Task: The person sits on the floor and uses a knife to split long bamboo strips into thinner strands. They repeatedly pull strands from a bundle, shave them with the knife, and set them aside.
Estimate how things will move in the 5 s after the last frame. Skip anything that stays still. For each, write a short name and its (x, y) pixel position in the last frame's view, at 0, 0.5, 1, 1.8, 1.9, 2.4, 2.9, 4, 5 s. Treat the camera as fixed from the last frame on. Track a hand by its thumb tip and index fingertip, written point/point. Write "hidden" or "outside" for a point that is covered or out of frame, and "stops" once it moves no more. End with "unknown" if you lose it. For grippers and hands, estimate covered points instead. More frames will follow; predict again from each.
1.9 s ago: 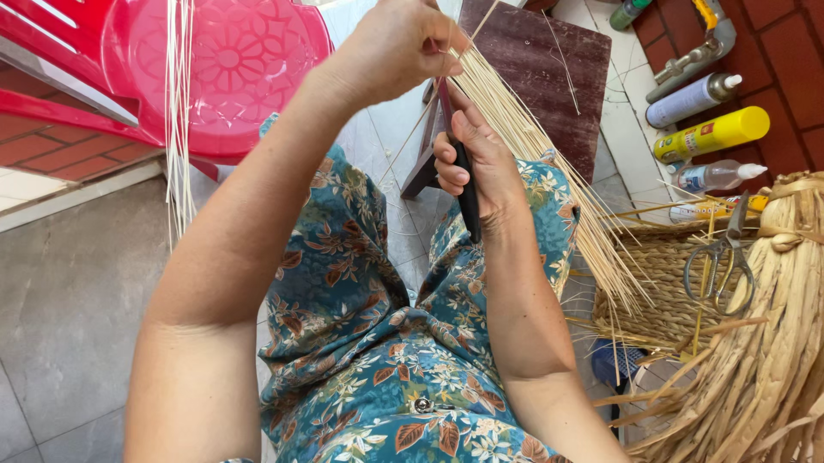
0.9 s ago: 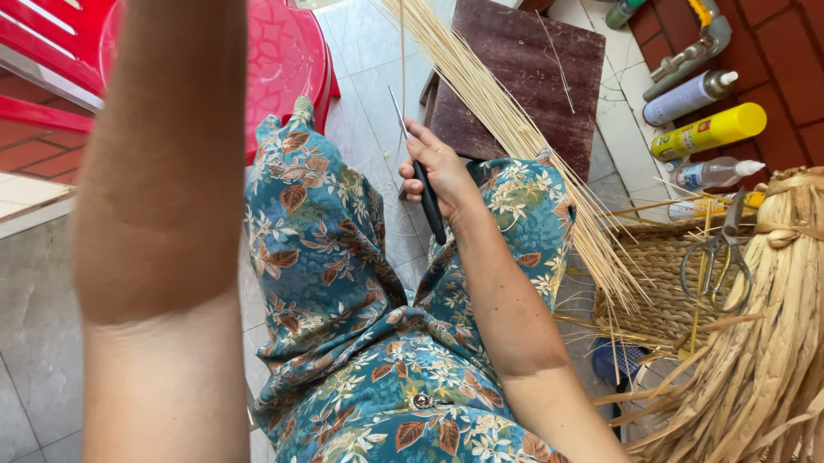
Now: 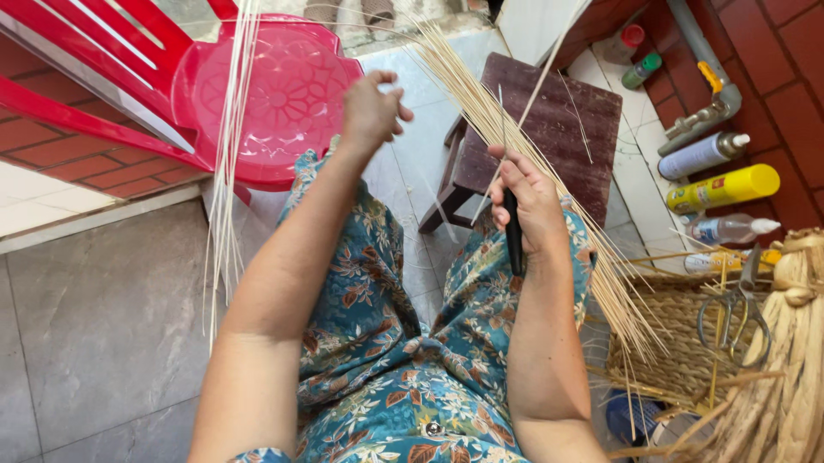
black-handled knife: (509, 186) (500, 197) (445, 227) (470, 219) (473, 221) (693, 201) (607, 188) (757, 218) outside
thin bamboo strip: (530, 103) (523, 83) (420, 122) (213, 192) (215, 192) hidden hidden hidden hidden
thin bamboo strip: hidden hidden hidden hidden hidden hidden hidden (741, 170) outside
left hand: (400, 88)/(395, 75) (423, 145)/(404, 105) (424, 113)/(429, 90) (210, 178)/(202, 173) (214, 185)/(202, 178) (304, 158)/(297, 139) (508, 153)/(513, 148) (538, 181)/(549, 145) (595, 175)/(603, 143)
right hand: (506, 162)/(491, 150) (494, 175)/(480, 159) (435, 223)/(421, 207) (459, 206)/(445, 188) (462, 204)/(447, 186) (674, 184)/(666, 170) (588, 186)/(596, 183) (737, 184)/(737, 188) outside

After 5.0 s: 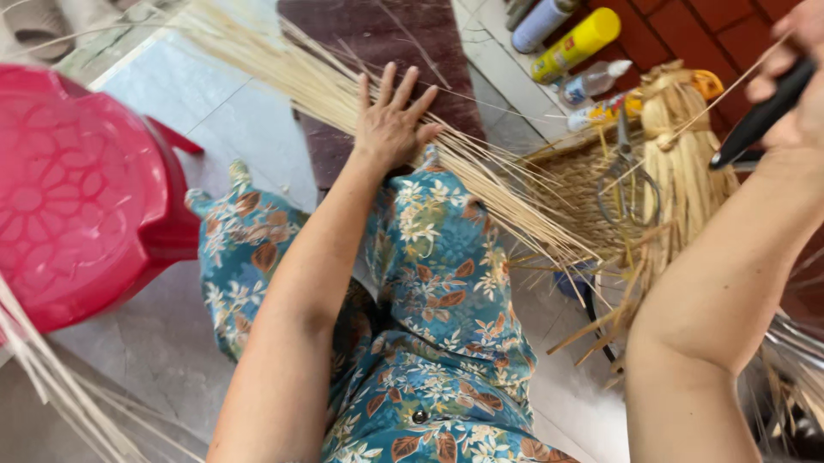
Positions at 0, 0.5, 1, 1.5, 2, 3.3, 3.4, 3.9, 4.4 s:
black-handled knife: (792, 84) (665, 96) (473, 119) (467, 123) (437, 132) (474, 89) (470, 88) (553, 129) (722, 66)
thin bamboo strip: (749, 73) (623, 143) (440, 124) (361, 225) outside hidden hidden hidden hidden
thin bamboo strip: hidden hidden hidden hidden hidden hidden hidden (493, 46) (665, 112)
left hand: (442, 124)/(434, 84) (462, 99)/(462, 90) (430, 155)/(430, 167) (257, 391)/(263, 394) outside (398, 159)/(407, 116) (402, 158)/(416, 114) (436, 150)/(438, 110) (439, 143)/(439, 105)
right hand: (792, 24)/(792, 34) (665, 55)/(660, 61) (450, 88)/(447, 97) (448, 97)/(447, 105) (421, 103)/(416, 98) (462, 109)/(467, 100) (458, 111)/(466, 104) (519, 68)/(519, 68) outside/(752, 17)

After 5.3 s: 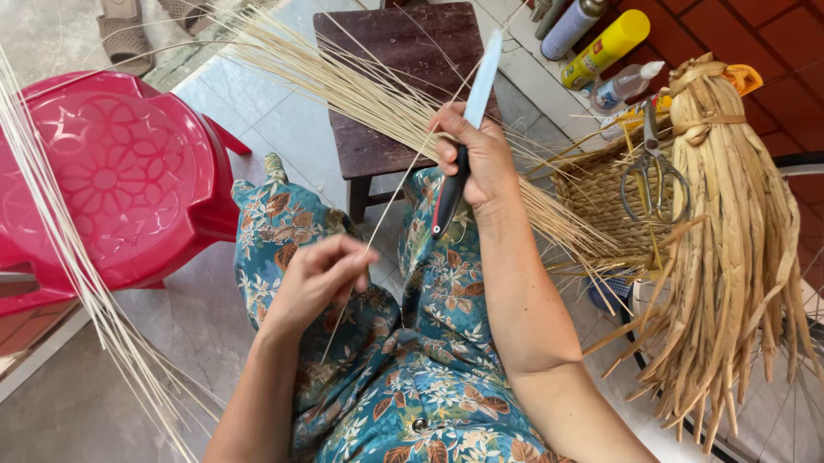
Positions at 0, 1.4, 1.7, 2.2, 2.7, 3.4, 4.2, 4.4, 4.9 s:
black-handled knife: (466, 135) (410, 276) (418, 255) (557, 187) (392, 280) (556, 189) (569, 173) (539, 198) (384, 269)
thin bamboo strip: (418, 154) (401, 180) (420, 191) (400, 257) (417, 200) (339, 199) (299, 216) (288, 221) (256, 236)
left hand: (363, 259)/(375, 260) (355, 287)/(368, 280) (351, 304)/(365, 297) (280, 352)/(297, 345) (351, 297)/(362, 293) (251, 341)/(271, 334) (216, 351)/(236, 347) (42, 301)/(55, 294) (275, 238)/(277, 218)
right hand: (448, 111)/(447, 116) (402, 278)/(387, 222) (406, 255)/(400, 211) (560, 155)/(564, 128) (390, 274)/(371, 239) (545, 165)/(547, 135) (572, 144)/(570, 122) (542, 179)/(534, 154) (376, 267)/(364, 206)

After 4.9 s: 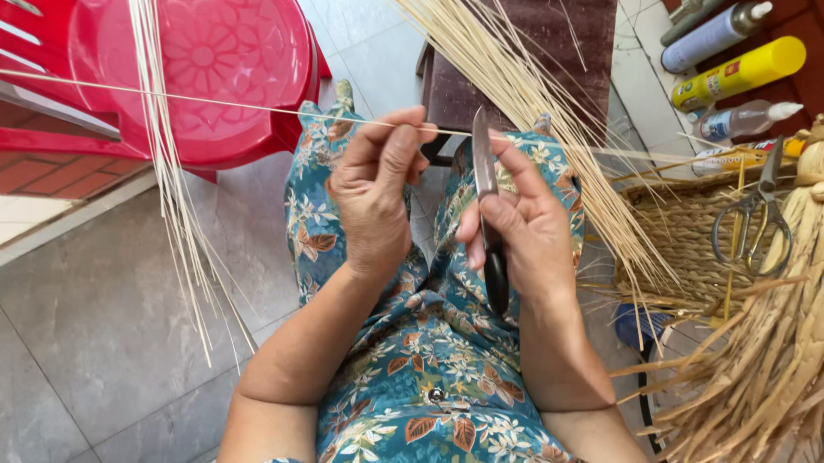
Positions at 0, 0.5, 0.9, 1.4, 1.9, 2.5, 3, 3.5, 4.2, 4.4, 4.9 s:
black-handled knife: (488, 206) (546, 197) (474, 225) (574, 182) (667, 189) (533, 188) (676, 177) (480, 215) (623, 183) (663, 187) (462, 215)
thin bamboo strip: (386, 123) (522, 154) (504, 168) (496, 173) (422, 136) (468, 178) (407, 179) (490, 161) (488, 191) (418, 198) (503, 179)
left hand: (406, 131)/(414, 113) (422, 185)/(427, 155) (438, 203)/(447, 190) (378, 217)/(391, 203) (330, 203)/(344, 191) (394, 220)/(406, 208) (344, 220)/(358, 206) (419, 216)/(435, 214) (336, 252)/(355, 255) (320, 242)/(341, 243) (410, 227)/(427, 232)
right hand: (487, 198)/(489, 138) (553, 181)/(543, 134) (473, 209)/(470, 168) (574, 166)/(572, 141) (678, 152)/(691, 121) (532, 168)/(536, 137) (693, 136)/(703, 113) (474, 204)/(466, 163) (631, 158)/(634, 135) (680, 152)/(688, 134) (462, 213)/(454, 172)

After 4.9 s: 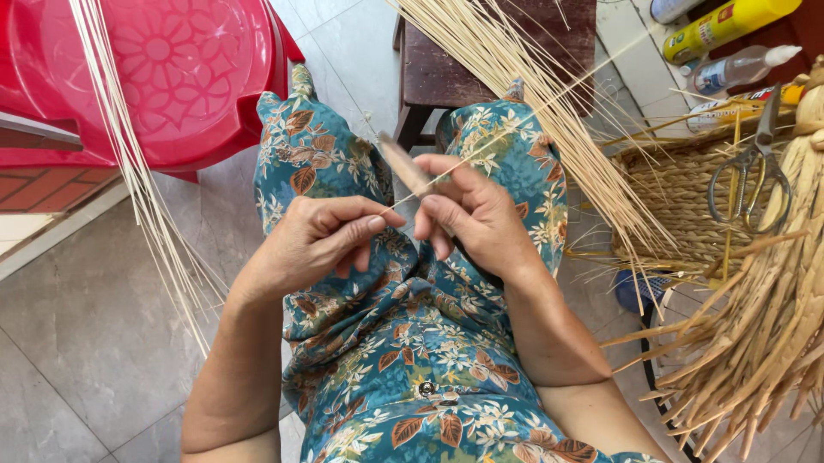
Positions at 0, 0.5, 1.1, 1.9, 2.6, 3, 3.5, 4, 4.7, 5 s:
black-handled knife: (431, 199) (480, 185) (541, 153) (421, 207) (583, 151) (623, 171) (436, 199) (426, 208) (529, 165) (499, 168)
thin bamboo strip: (470, 157) (422, 119) (438, 167) (452, 135) (452, 162) (387, 139) (392, 181) (425, 152) (196, 182) (119, 191)
left hand: (377, 218)/(397, 221) (352, 202)/(376, 202) (338, 231)/(360, 234) (384, 201)/(404, 205) (314, 228)/(338, 231) (312, 204)/(337, 205) (354, 215)/(377, 223) (362, 205)/(383, 202) (257, 207)/(277, 207) (93, 155)/(96, 153)
right hand: (431, 197)/(418, 154) (474, 176)/(463, 130) (541, 133)/(539, 107) (420, 203)/(405, 164) (588, 125)/(587, 103) (629, 129)/(637, 91) (429, 189)/(417, 150) (419, 197)/(409, 163) (527, 130)/(532, 93) (493, 139)/(494, 107)

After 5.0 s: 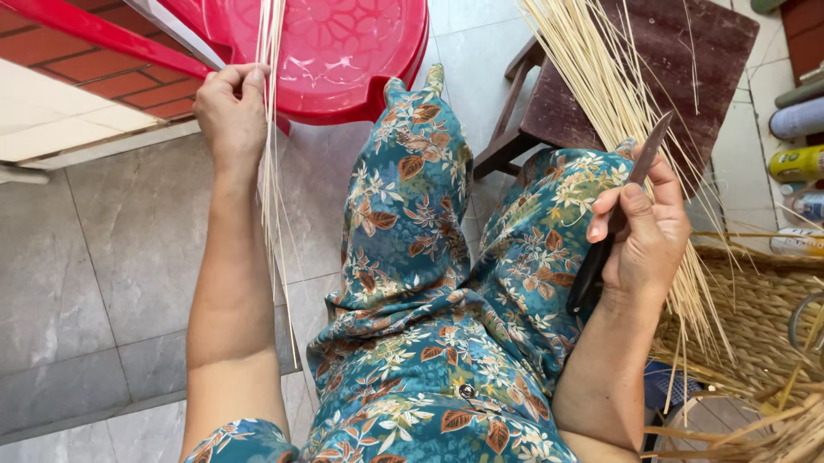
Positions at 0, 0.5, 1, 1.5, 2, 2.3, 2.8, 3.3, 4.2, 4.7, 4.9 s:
black-handled knife: (621, 212) (665, 207) (729, 108) (797, 86) outside outside outside (771, 135) (803, 89) outside outside
thin bamboo strip: hidden hidden hidden (730, 57) (746, 27) outside outside (717, 41) (694, 11) hidden hidden
left hand: (262, 71)/(264, 70) (303, 73)/(286, 43) (569, 88)/(579, 78) (593, 95)/(611, 81) (676, 135)/(694, 89) (676, 133)/(692, 88) (718, 82)/(740, 50) outside outside outside outside
right hand: (630, 183)/(639, 154) (695, 180)/(689, 155) (705, 119)/(721, 113) (768, 90)/(785, 83) (816, 91)/(821, 93) outside outside (742, 71)/(745, 79) (756, 81)/(771, 76) outside outside

